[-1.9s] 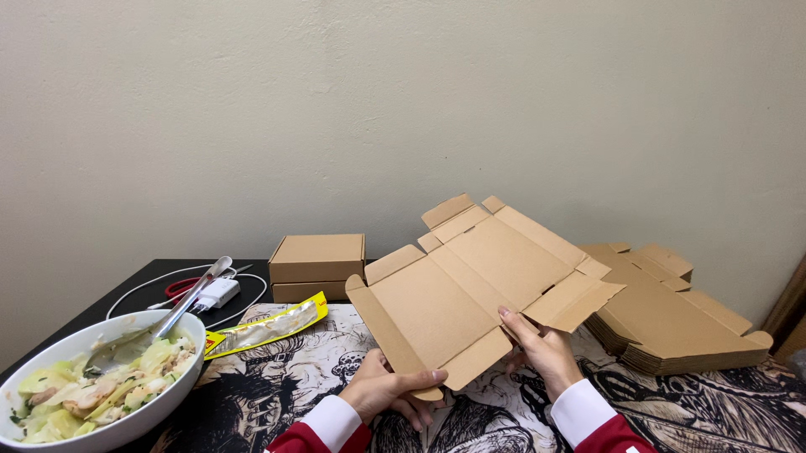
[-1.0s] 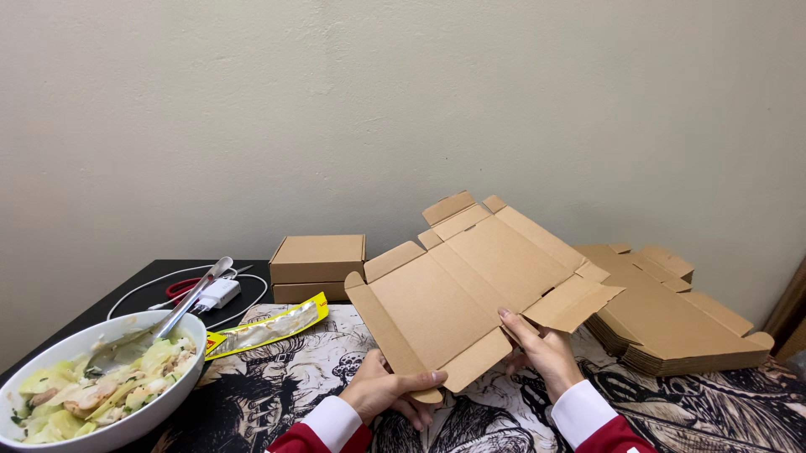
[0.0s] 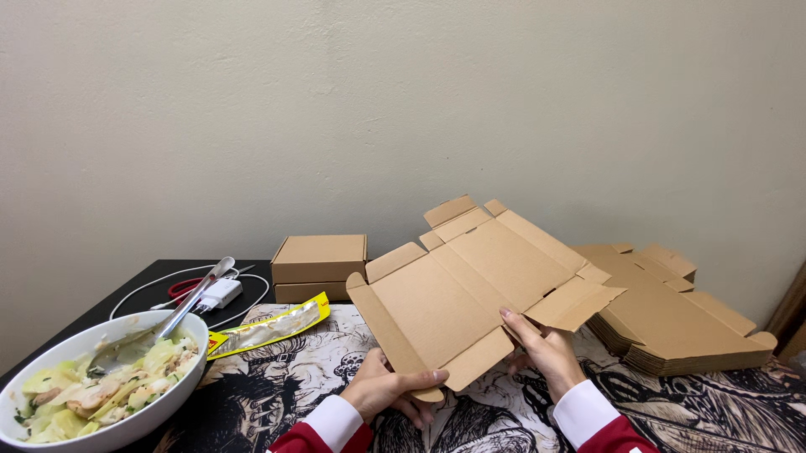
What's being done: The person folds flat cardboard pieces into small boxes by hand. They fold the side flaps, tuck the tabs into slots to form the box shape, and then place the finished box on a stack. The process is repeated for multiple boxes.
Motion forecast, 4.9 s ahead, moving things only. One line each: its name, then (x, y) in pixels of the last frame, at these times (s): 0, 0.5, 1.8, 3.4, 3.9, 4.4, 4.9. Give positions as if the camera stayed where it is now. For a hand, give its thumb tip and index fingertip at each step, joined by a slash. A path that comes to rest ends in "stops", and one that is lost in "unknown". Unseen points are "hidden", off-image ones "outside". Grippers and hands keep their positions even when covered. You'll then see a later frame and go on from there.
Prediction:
brown cardboard mailer box: (479, 288) (473, 275) (467, 283) (483, 325) (473, 305) (436, 309) (397, 287)
left hand: (447, 378)/(437, 376) (442, 378)/(432, 357) (443, 373)/(432, 360) (356, 325)/(367, 318) (410, 327)/(431, 319) (409, 333)/(388, 310) (378, 309)/(352, 297)
right hand: (501, 315)/(496, 319) (499, 311)/(497, 321) (484, 327)/(489, 322) (577, 288)/(554, 304) (558, 304)/(575, 300) (546, 293)/(563, 286) (491, 349)/(487, 286)

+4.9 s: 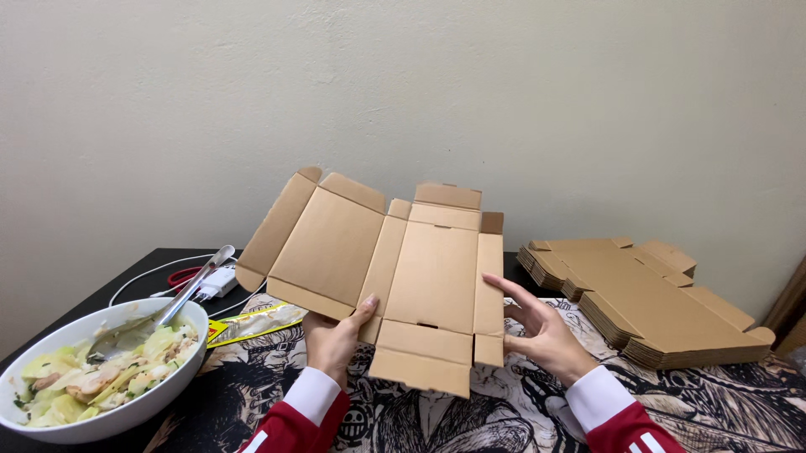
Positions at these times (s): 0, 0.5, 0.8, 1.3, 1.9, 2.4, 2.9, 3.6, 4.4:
brown cardboard mailer box: (397, 277) (401, 269) (416, 272) (430, 262) (478, 263) (437, 271) (459, 280) (475, 303) (483, 275)
left hand: (377, 299)/(352, 287) (383, 298)/(361, 283) (412, 330)/(397, 304) (409, 316)/(404, 335) (416, 343)/(416, 296) (427, 334)/(437, 345) (423, 333)/(401, 322) (413, 308)/(424, 310) (433, 324)/(405, 289)
right hand: (489, 339)/(487, 277) (482, 329)/(494, 277) (468, 334)/(486, 278) (477, 332)/(495, 275) (472, 325)/(476, 310) (430, 367)/(445, 318) (429, 372)/(435, 357) (510, 364)/(502, 340) (495, 312)/(483, 295)

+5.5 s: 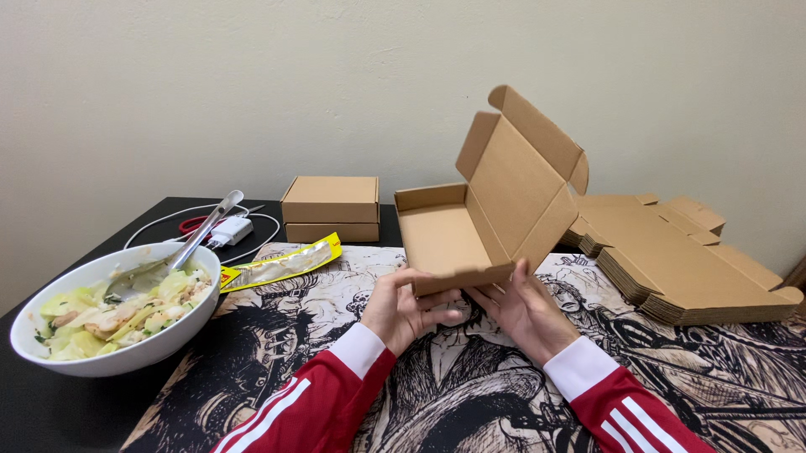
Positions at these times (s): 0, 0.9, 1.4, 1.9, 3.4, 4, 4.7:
brown cardboard mailer box: (485, 214) (543, 257) (498, 214) (470, 232) (464, 262) (456, 274) (462, 278)
left hand: (431, 277)/(433, 261) (488, 330)/(472, 309) (478, 303)/(467, 288) (473, 288)/(446, 265) (421, 247)/(404, 253) (420, 243)/(388, 218) (427, 254)/(388, 221)
right hand: (522, 265)/(497, 250) (484, 293)/(479, 286) (478, 282)/(491, 252) (517, 247)/(515, 238) (546, 254)/(533, 248) (529, 250)/(528, 230) (533, 232)/(537, 215)

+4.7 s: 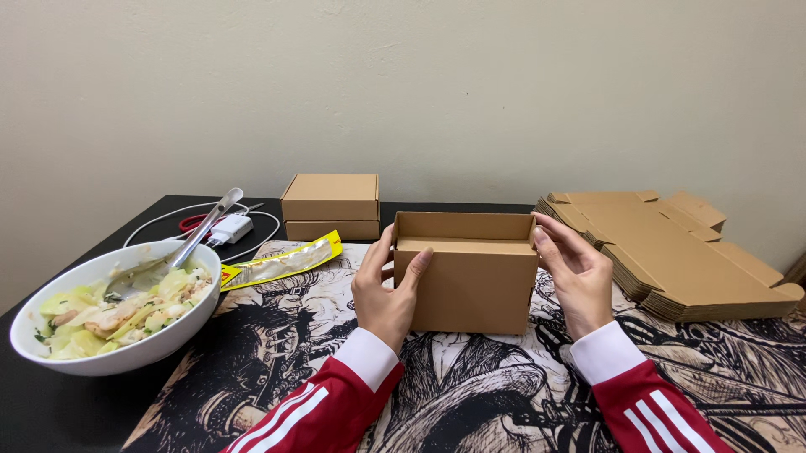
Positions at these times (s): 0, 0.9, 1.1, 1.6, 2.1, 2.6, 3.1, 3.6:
brown cardboard mailer box: (463, 277) (464, 278) (463, 279) (465, 280) (466, 287) (518, 263) (419, 210) (381, 230)
left hand: (429, 253)/(389, 221) (428, 257)/(390, 224) (429, 256)/(392, 220) (426, 254)/(395, 217) (421, 252)/(411, 236) (439, 278)/(431, 247) (500, 348)/(498, 342) (451, 370)/(467, 351)
right hand: (535, 231)/(539, 214) (540, 237)/(537, 213) (538, 241)/(536, 216) (539, 251)/(534, 231) (537, 245)/(547, 264) (589, 276)/(575, 244) (466, 217)/(468, 199) (471, 251)/(469, 236)

